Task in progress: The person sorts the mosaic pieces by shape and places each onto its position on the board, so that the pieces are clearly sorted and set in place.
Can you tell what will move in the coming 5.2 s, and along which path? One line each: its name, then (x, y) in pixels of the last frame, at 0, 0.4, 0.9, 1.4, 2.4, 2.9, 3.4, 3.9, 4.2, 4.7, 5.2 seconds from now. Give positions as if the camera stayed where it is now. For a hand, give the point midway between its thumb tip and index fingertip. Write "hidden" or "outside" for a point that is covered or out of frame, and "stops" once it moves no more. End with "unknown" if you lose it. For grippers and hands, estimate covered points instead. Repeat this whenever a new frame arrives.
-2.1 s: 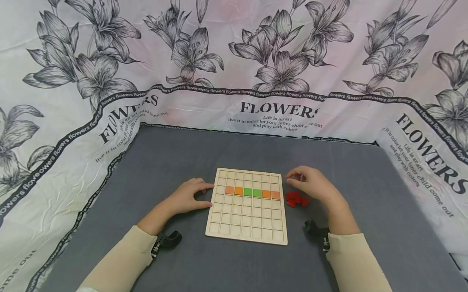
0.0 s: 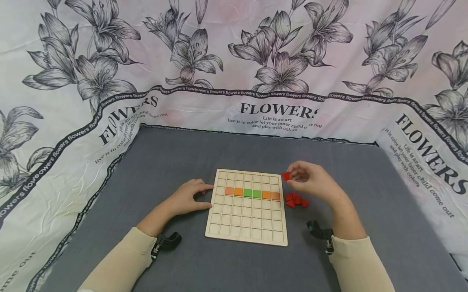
red quarter-circle tile: (287, 176) (273, 174) (253, 176) (235, 183) (228, 199) stops
red quarter-circle tile: (298, 201) (298, 201) (298, 201) (298, 201) (298, 201) (298, 201) (298, 201) (298, 201) (298, 198) (297, 194) (295, 180)
right hand: (290, 178) (279, 176) (259, 178) (241, 183) (232, 200) (233, 200) (246, 197) (293, 189) (301, 199) (299, 195) (299, 182)

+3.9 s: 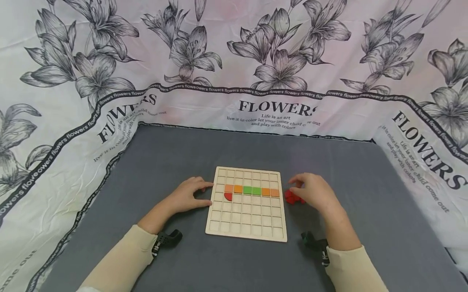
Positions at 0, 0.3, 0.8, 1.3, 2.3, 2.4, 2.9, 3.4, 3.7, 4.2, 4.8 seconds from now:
red quarter-circle tile: (298, 199) (297, 196) (295, 191) (294, 177) (271, 172) (267, 172) (249, 182) (238, 196) stops
right hand: (292, 186) (299, 196) (298, 192) (298, 179) (276, 175) (273, 175) (254, 182) (244, 196) (244, 198) (243, 200) (255, 193)

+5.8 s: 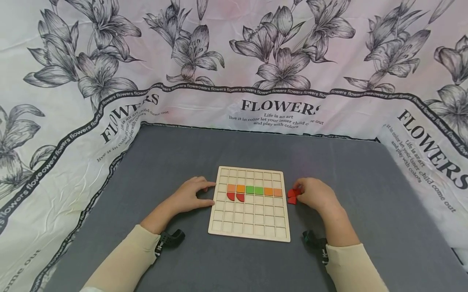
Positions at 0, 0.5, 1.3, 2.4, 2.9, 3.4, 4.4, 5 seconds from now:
red quarter-circle tile: (297, 191) (300, 188) (297, 172) (253, 185) (248, 197) stops
right hand: (299, 193) (301, 190) (300, 174) (259, 185) (254, 197) stops

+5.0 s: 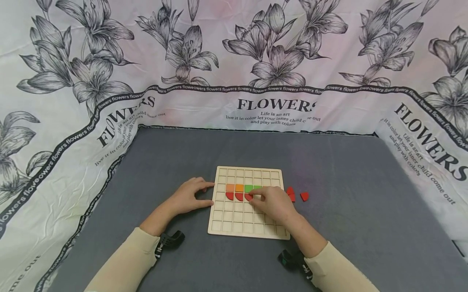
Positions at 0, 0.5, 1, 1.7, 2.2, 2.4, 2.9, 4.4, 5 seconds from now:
red quarter-circle tile: (290, 191) (290, 191) (290, 190) (290, 189) (292, 184) (295, 182) (296, 182) (294, 168) (269, 183)
right hand: (252, 198) (253, 199) (276, 180) (291, 190) (295, 185) (299, 182) (299, 184) (299, 170) (276, 185)

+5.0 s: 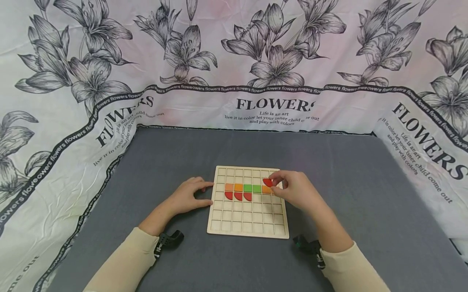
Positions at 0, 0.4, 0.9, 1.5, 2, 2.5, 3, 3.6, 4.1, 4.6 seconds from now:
red quarter-circle tile: (268, 182) (259, 194) stops
red quarter-circle tile: (304, 195) (304, 195) (304, 195) (304, 195) (304, 195) (304, 195) (302, 194) (303, 180) (302, 170) (280, 179)
right hand: (275, 184) (264, 195) (262, 199) (265, 197) (281, 182) (301, 185) (304, 197) (306, 183) (307, 173) (287, 182)

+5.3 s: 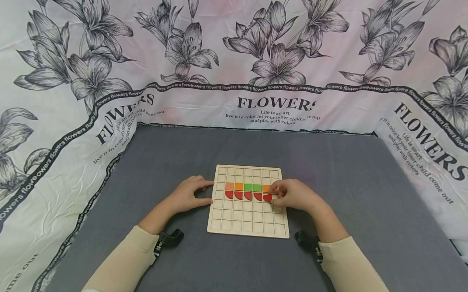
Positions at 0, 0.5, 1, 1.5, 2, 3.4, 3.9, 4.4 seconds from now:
red quarter-circle tile: (294, 198) (294, 198) (294, 198) (294, 198) (292, 197) (297, 184) (299, 181) (292, 177)
right hand: (275, 198) (274, 198) (273, 199) (282, 186) (295, 195) (300, 185) (304, 182) (297, 180)

